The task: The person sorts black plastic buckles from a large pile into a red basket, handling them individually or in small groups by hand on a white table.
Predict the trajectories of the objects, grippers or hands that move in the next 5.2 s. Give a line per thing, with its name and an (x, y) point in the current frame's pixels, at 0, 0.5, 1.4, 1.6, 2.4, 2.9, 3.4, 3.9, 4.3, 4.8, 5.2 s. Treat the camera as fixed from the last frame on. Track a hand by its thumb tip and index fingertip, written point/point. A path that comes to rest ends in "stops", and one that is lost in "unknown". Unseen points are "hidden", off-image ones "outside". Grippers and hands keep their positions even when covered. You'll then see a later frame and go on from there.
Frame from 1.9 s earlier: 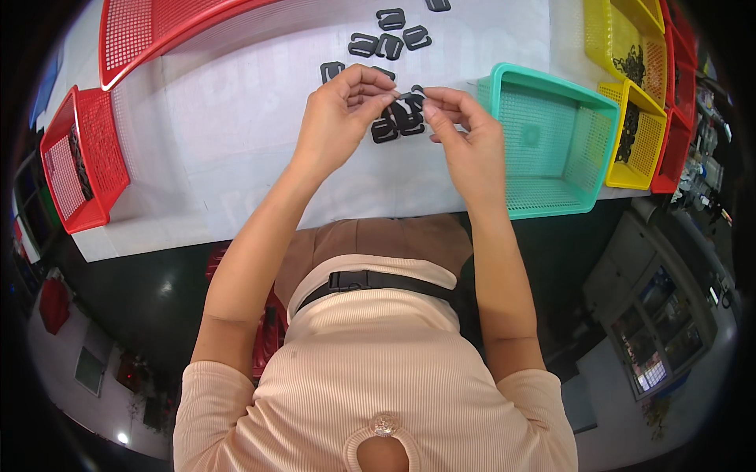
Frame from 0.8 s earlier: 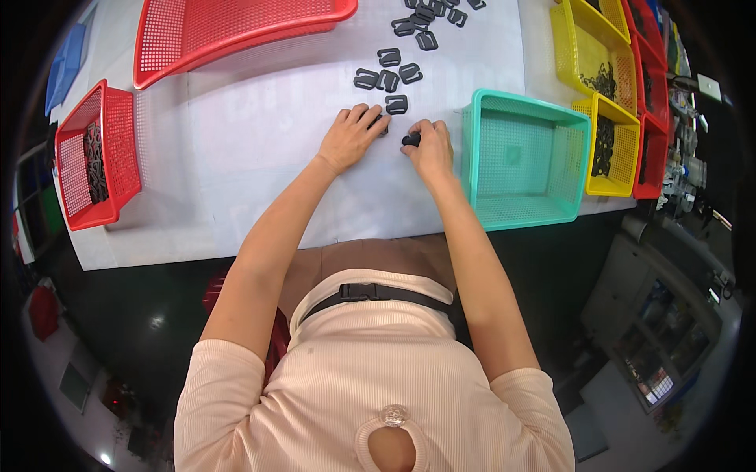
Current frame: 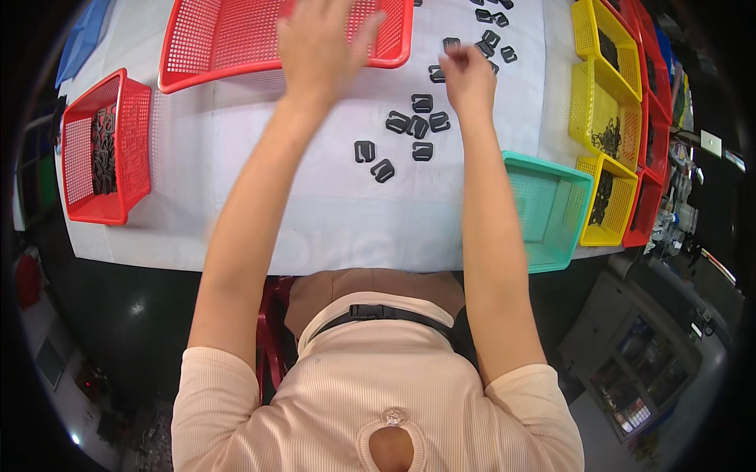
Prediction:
black buckle: (422, 103) (421, 102) (418, 83) (369, 25) hidden hidden hidden hidden hidden hidden hidden
black buckle: (398, 122) (386, 121) (370, 68) (346, 24) hidden hidden hidden hidden hidden hidden hidden
black buckle: (365, 151) (365, 151) (365, 151) (365, 151) (373, 148) (371, 153) (290, 18) hidden hidden hidden hidden
left hand: (375, 23)/(365, 6) (391, 135)/(387, 113) (382, 79)/(370, 66) (348, 34)/(336, 20) (368, 156)/(365, 140) (371, 150)/(377, 146) (308, 18)/(312, 19) (395, 120)/(408, 111) (370, 109)/(375, 99) (354, 133)/(352, 115) (357, 129)/(356, 120)
right hand: (432, 65)/(445, 59) (414, 112)/(429, 96) (401, 95)/(424, 79) (362, 39)/(379, 21) (374, 172)/(385, 155) (370, 165)/(382, 154) (458, 43)/(478, 39) (411, 85)/(424, 72) (444, 125)/(449, 114) (386, 138)/(390, 120) (413, 137)/(421, 124)

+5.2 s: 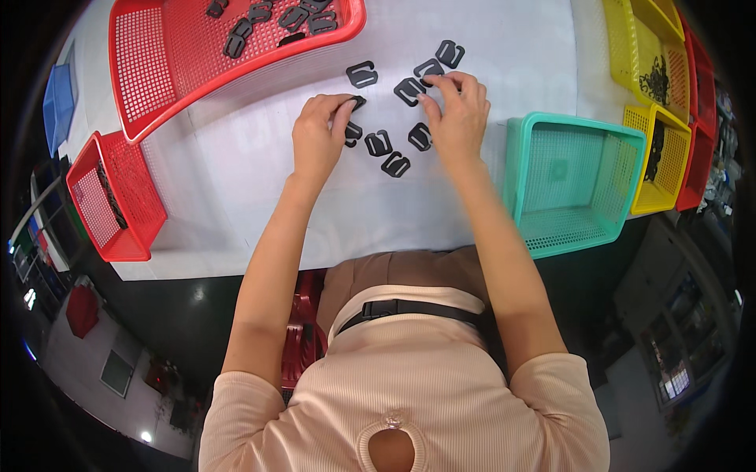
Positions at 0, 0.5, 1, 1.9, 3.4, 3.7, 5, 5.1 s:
black buckle: (363, 74) (363, 74) (382, 77) (375, 80) hidden hidden hidden hidden
black buckle: (456, 86) (456, 86) (456, 86) (456, 86) hidden (452, 87) (296, 4) (295, 8)
left hand: (350, 107)/(346, 97) (341, 117)/(335, 102) (375, 79)/(377, 66) (339, 135)/(329, 122) (297, 70)/(294, 49) (375, 92)/(367, 74) (301, 31)/(283, 21) (301, 31)/(283, 19)
right hand: (420, 101)/(426, 85) (419, 154)/(422, 129) (399, 178)/(395, 155) (431, 138)/(445, 122) (410, 38)/(430, 18) (446, 94)/(467, 80) (305, 16)/outside (305, 15)/outside

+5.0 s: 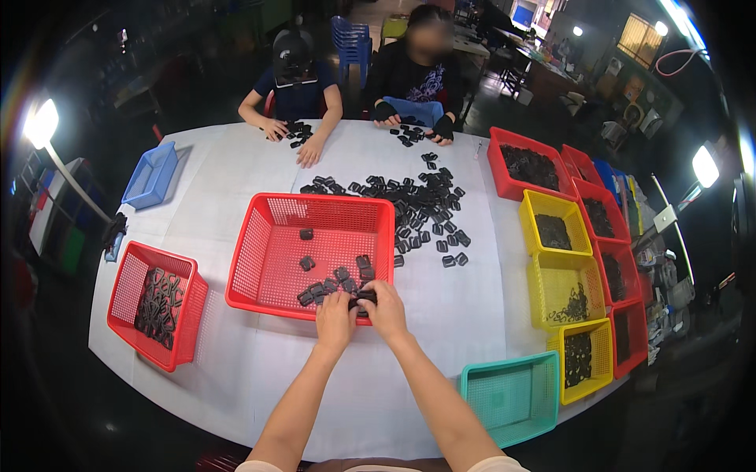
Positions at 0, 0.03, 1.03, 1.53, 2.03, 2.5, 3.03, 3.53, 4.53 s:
bunch of black buckles: hidden hidden (405, 201) (408, 287) (413, 312) hidden hidden hidden hidden
bunch of black buckles: hidden hidden hidden hidden (407, 252) (401, 353) (406, 387) stops
left hand: (355, 307)/(348, 297) (355, 308)/(349, 296) (363, 372)/(370, 358) (363, 367)/(368, 355) (362, 364)/(367, 354) (361, 350)/(366, 340) (362, 384)/(362, 372) (372, 394)/(375, 386) (352, 399)/(361, 387)
right hand: (361, 300)/(368, 289) (361, 300)/(367, 288) (383, 223)/(380, 202) (401, 293)/(404, 273) (392, 259)/(397, 243) (389, 369)/(392, 352) (404, 412)/(405, 404) (381, 426)/(384, 417) (393, 407)/(400, 396)

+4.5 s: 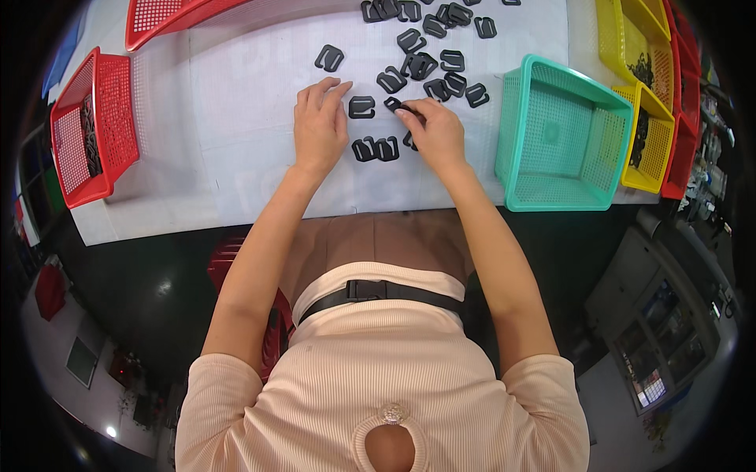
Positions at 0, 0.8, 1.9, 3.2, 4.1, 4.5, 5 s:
black buckle: (330, 58) (330, 58) (330, 58) (332, 55) (366, 48) hidden hidden
black buckle: (397, 106) (405, 121) (405, 121) (405, 121) (405, 121) (405, 121) hidden
bunch of black buckles: hidden hidden (444, 65) (423, 65) outside hidden hidden
left hand: (339, 109)/(351, 87) (392, 107)/(400, 85) (424, 70)/(430, 56) (343, 61)/(326, 42) (367, 61)/(357, 48) outside (344, 133)/(335, 117)
right hand: (403, 118)/(413, 100) (420, 121)/(429, 96) (451, 74)/(453, 61) (416, 77)/(435, 60) outside (388, 81)/(398, 63) (370, 131)/(384, 103)

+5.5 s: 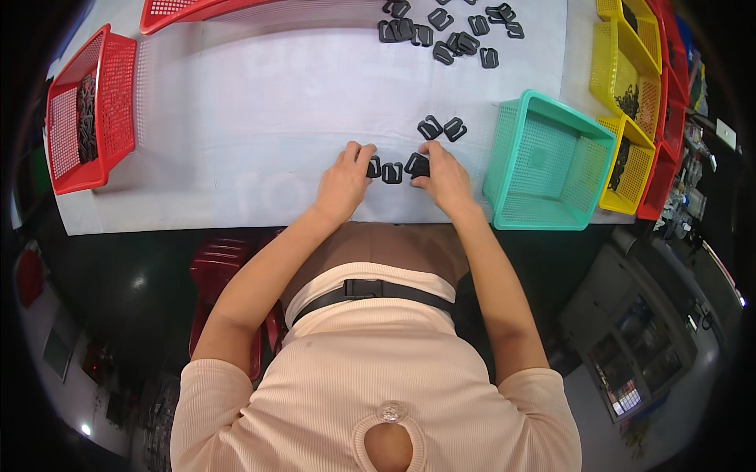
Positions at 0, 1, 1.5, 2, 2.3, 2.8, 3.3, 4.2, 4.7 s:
black buckle: (417, 164) (391, 166) outside hidden hidden hidden hidden hidden hidden
black buckle: (430, 127) (430, 127) (430, 127) (434, 138) (415, 105) outside hidden hidden hidden
bunch of black buckles: (457, 46) (457, 46) (457, 46) (457, 46) (457, 46) (443, 28) (436, 44) hidden hidden
black buckle: hidden hidden hidden hidden hidden hidden hidden (397, 126) (429, 152)
left hand: (370, 179)/(370, 161) (373, 179)/(367, 175) outside (425, 141)/(436, 118) (418, 107)/(420, 106) outside (353, 80)/(365, 67) (349, 134)/(348, 113) (394, 135)/(393, 116)
right hand: (416, 179)/(427, 153) (380, 178)/(393, 161) outside (451, 141)/(464, 126) (440, 123)/(458, 109) (429, 26)/(458, 19) (377, 49)/(380, 29) (391, 141)/(391, 128) (423, 117)/(435, 98)

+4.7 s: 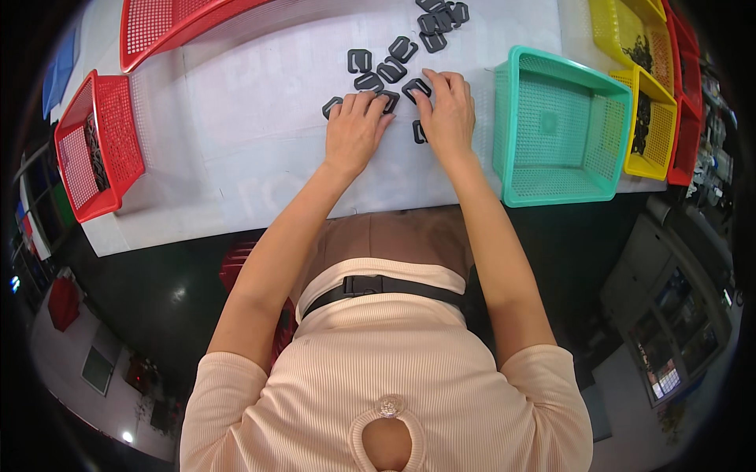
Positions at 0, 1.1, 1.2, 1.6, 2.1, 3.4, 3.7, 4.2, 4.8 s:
black buckle: (386, 101) (383, 121) stops
black buckle: hidden (420, 29) (417, 28) (429, 48) (429, 48) hidden hidden hidden hidden
black buckle: hidden (432, 6) (432, 6) (432, 6) (436, 1) (414, 4) stops
left hand: (388, 120)/(383, 101) (389, 38)/(392, 27) (389, 34)/(392, 23) (382, 28)/(386, 14) (437, 15)/outside (428, 67)/(428, 48) (417, 71)/(423, 59) (435, 52)/(431, 42) (379, 48)/(370, 30)
right hand: (414, 96)/(423, 75) (417, 39)/(424, 24) (412, 38)/(418, 26) (446, 43)/(457, 23) (444, 20)/(457, 5) (428, 31)/(436, 38) (398, 32)/(421, 29) (450, 40)/(460, 26) (443, 34)/(468, 23)

